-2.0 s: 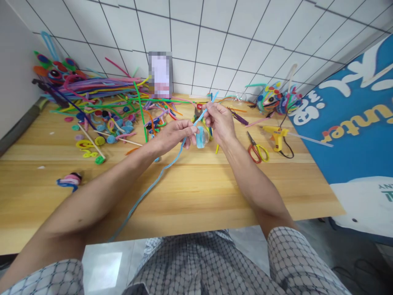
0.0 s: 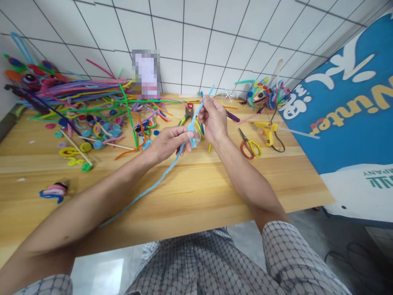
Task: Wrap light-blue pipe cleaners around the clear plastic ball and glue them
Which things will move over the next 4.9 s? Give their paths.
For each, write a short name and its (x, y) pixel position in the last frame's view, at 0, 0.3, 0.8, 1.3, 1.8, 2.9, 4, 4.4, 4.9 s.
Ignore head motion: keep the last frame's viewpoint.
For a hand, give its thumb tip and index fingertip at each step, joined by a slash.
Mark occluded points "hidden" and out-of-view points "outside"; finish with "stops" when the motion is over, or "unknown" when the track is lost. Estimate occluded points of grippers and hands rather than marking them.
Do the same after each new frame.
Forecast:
long light-blue pipe cleaner: (176, 160) (183, 158) (182, 148) (190, 138) (196, 132) (206, 122) (225, 126) (233, 120) (245, 116)
left hand: (201, 136)/(193, 142) (206, 144)/(197, 150) (201, 134)/(195, 143) (202, 139)/(196, 143) (202, 140)/(197, 144) (193, 139)/(199, 149) (209, 154)/(204, 164) (210, 162)/(205, 173) (210, 154)/(204, 172)
right hand: (205, 85)/(200, 104) (211, 81)/(204, 101) (222, 74)/(214, 97) (228, 70)/(221, 93) (238, 61)/(231, 87) (251, 61)/(244, 82) (273, 66)/(267, 80) (285, 66)/(275, 77) (295, 69)/(286, 79)

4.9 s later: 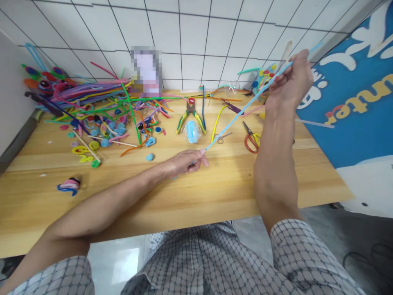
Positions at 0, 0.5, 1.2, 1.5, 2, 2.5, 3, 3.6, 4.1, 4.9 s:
long light-blue pipe cleaner: (247, 107) (258, 105) (259, 141) (235, 152) (227, 148) (240, 175) (197, 78) (244, 66) (237, 71) (230, 84)
left hand: (210, 148)/(206, 167) (215, 157)/(206, 172) (212, 158)/(206, 166) (183, 114)/(184, 120) (175, 104)/(169, 123) (175, 84)/(171, 100) (178, 68)/(179, 87) (195, 98)/(188, 112) (194, 102)/(189, 114) (194, 145)/(191, 127)
right hand: (305, 49)/(294, 62) (318, 53)/(305, 65) (274, 37)/(267, 64) (180, 105)/(194, 116) (178, 122)/(184, 130) (198, 100)/(196, 107) (197, 76)/(202, 92) (192, 77)/(197, 90) (184, 90)/(194, 102) (189, 110)/(197, 110)

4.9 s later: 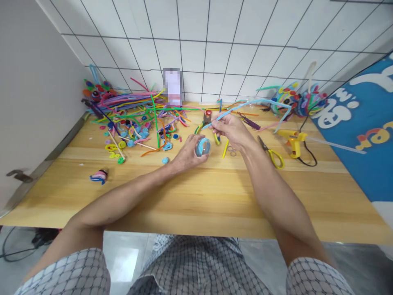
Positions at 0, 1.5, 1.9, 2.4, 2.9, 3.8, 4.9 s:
long light-blue pipe cleaner: (247, 102) (233, 119) (235, 117) (231, 121) (228, 123) (226, 119) (235, 119)
left hand: (206, 154)/(205, 138) (204, 150)/(211, 140) (205, 150)/(210, 140) (205, 153)/(208, 140) (205, 154)/(207, 142) (211, 162)/(210, 143) (210, 160)/(206, 140)
right hand: (206, 123)/(213, 123) (201, 145)/(208, 139) (202, 143)/(209, 139) (202, 142)/(210, 140) (203, 142)/(210, 142) (210, 131)/(218, 137) (288, 144)/(296, 144)

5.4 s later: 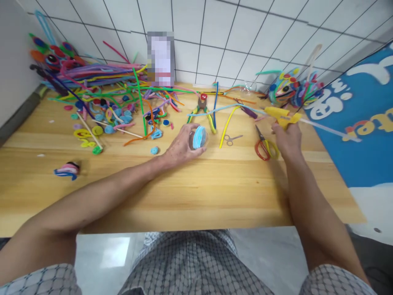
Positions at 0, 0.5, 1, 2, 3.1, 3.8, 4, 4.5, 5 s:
yellow hot glue gun: (282, 116) (248, 127) (239, 134) stops
left hand: (203, 148)/(199, 127) (204, 146)/(199, 122) (205, 150)/(204, 124) (206, 151)/(206, 126) stops
right hand: (272, 124)/(274, 124) (227, 134)/(235, 138) (225, 139)/(232, 140) (224, 140)/(231, 139) stops

